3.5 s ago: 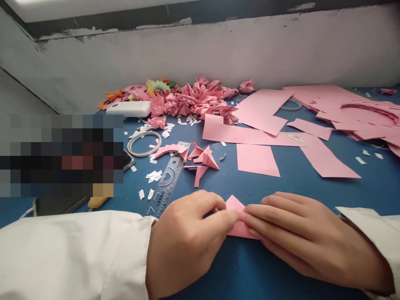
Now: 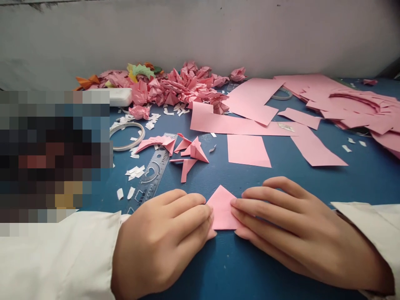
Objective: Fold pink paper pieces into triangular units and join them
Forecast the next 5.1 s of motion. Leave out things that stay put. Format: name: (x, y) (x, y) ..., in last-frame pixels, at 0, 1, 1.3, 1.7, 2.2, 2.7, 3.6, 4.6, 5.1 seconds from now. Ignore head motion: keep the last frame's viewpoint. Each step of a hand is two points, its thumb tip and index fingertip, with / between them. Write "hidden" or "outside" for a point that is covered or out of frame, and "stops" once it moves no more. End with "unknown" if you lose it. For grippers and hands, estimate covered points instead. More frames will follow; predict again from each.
pink paper folded into a triangle: (222, 211) (224, 206) (223, 203) (225, 203) (223, 204) (229, 207) (227, 211) (228, 205) (224, 203)
left hand: (215, 218)/(213, 224) (204, 203)/(193, 224) (198, 203)/(191, 223) (201, 219)/(216, 218) (201, 224)/(207, 226) (211, 230)/(229, 216) (216, 239)/(230, 221) (219, 230)/(226, 218) (213, 226)/(224, 215)
right hand: (246, 225)/(236, 222) (241, 203)/(256, 222) (240, 202)/(258, 223) (245, 205)/(242, 213) (241, 235)/(237, 232) (245, 203)/(247, 217) (244, 204)/(240, 214) (251, 202)/(236, 206) (262, 221)/(227, 222)

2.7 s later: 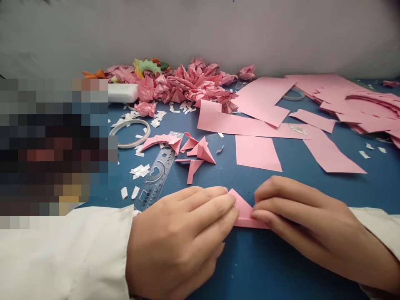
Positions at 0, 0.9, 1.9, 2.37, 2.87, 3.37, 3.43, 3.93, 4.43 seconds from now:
pink paper folded into a triangle: (240, 213) (237, 217) (238, 211) (234, 208) (239, 212) (257, 253) (259, 256) (256, 258) (256, 263)
left hand: (222, 237)/(239, 223) (226, 247)/(240, 228) (230, 239)/(235, 224) (223, 234)/(233, 220) (233, 225)/(224, 239) (245, 251)/(230, 279) (247, 243)/(233, 279) (251, 228)/(237, 263) (254, 241)/(240, 270)
right hand: (258, 211)/(259, 225) (256, 211)/(250, 220) (264, 209)/(247, 212) (277, 231)/(236, 229) (276, 258)/(245, 243) (256, 232)/(269, 266) (260, 234)/(269, 266) (297, 249)/(251, 219) (269, 249)/(247, 248)

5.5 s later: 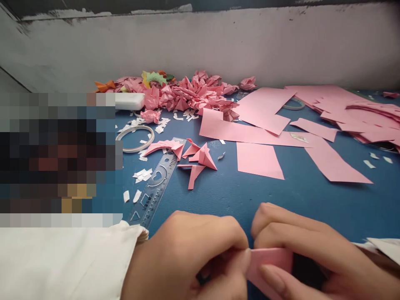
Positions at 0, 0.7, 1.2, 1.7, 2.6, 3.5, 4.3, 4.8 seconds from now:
pink paper folded into a triangle: (266, 265) (237, 215) (236, 214) (237, 215) (234, 211) (237, 211) (267, 232) (266, 252)
left hand: (223, 248)/(230, 274) (210, 208)/(220, 220) (216, 211)/(224, 229) (224, 214)/(222, 230) (216, 204)/(213, 222) (221, 217)/(218, 226) (242, 238)/(239, 264) (251, 255)/(249, 293)
right hand: (249, 271)/(261, 265) (252, 210)/(263, 225) (258, 240)/(257, 231) (270, 237)/(251, 228) (251, 212)/(253, 220) (274, 229)/(268, 244) (266, 214)/(273, 238) (268, 250)/(255, 247)

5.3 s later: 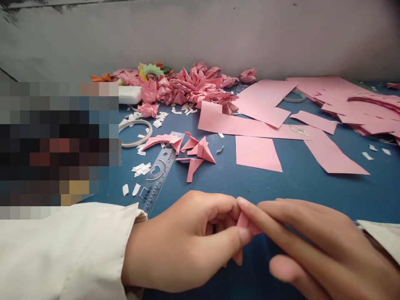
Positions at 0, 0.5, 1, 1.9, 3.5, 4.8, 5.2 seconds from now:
pink paper folded into a triangle: (247, 223) (250, 236) (264, 270) (205, 166) (197, 167) stops
small pink paper square: (258, 153) (258, 153) (258, 153) (255, 160) (241, 211) (234, 208) (235, 208)
left hand: (258, 229)/(245, 252) (245, 230)/(246, 271) (238, 246)/(235, 270) (210, 171)/(207, 151) (218, 231)/(230, 216) (247, 253)/(241, 214) (224, 229)/(231, 218)
right hand: (265, 251)/(237, 212) (257, 235)/(271, 268) (246, 274)/(268, 266) (253, 170)/(250, 142) (265, 247)/(247, 225) (276, 244)/(234, 221) (275, 247)/(235, 219)

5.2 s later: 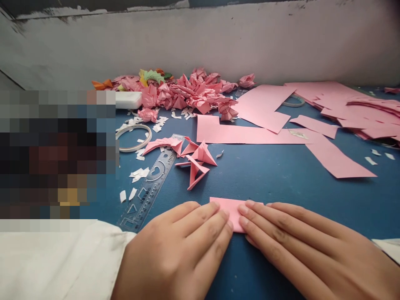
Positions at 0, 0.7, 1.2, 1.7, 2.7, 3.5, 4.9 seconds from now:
small pink paper square: (236, 216) (235, 215) (235, 215) (237, 216) (240, 217) (242, 236) (260, 276)
left hand: (225, 240)/(232, 227) (221, 238)/(224, 232) (227, 242)/(230, 229) (229, 245)/(224, 238) (226, 238)/(224, 239) (229, 225)/(225, 218) (239, 267)/(256, 261)
right hand: (280, 259)/(236, 228) (280, 251)/(236, 230) (277, 250)/(235, 228) (260, 254)/(239, 243) (262, 256)/(273, 272) (255, 233)/(238, 225) unknown

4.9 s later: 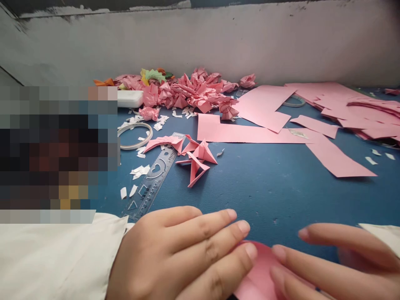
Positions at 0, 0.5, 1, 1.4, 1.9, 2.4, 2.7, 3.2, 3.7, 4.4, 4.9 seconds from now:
small pink paper square: (259, 271) (265, 238) (247, 241) (250, 236) stops
left hand: (239, 262)/(255, 257) (243, 287)/(261, 282) (237, 243)/(223, 261) (249, 263)/(248, 269) (235, 244)/(236, 269) (243, 250)/(243, 259) (246, 251)/(247, 257) (250, 252)/(249, 260) (247, 257)/(249, 261) (247, 257)/(250, 261) (231, 252)/(238, 261)

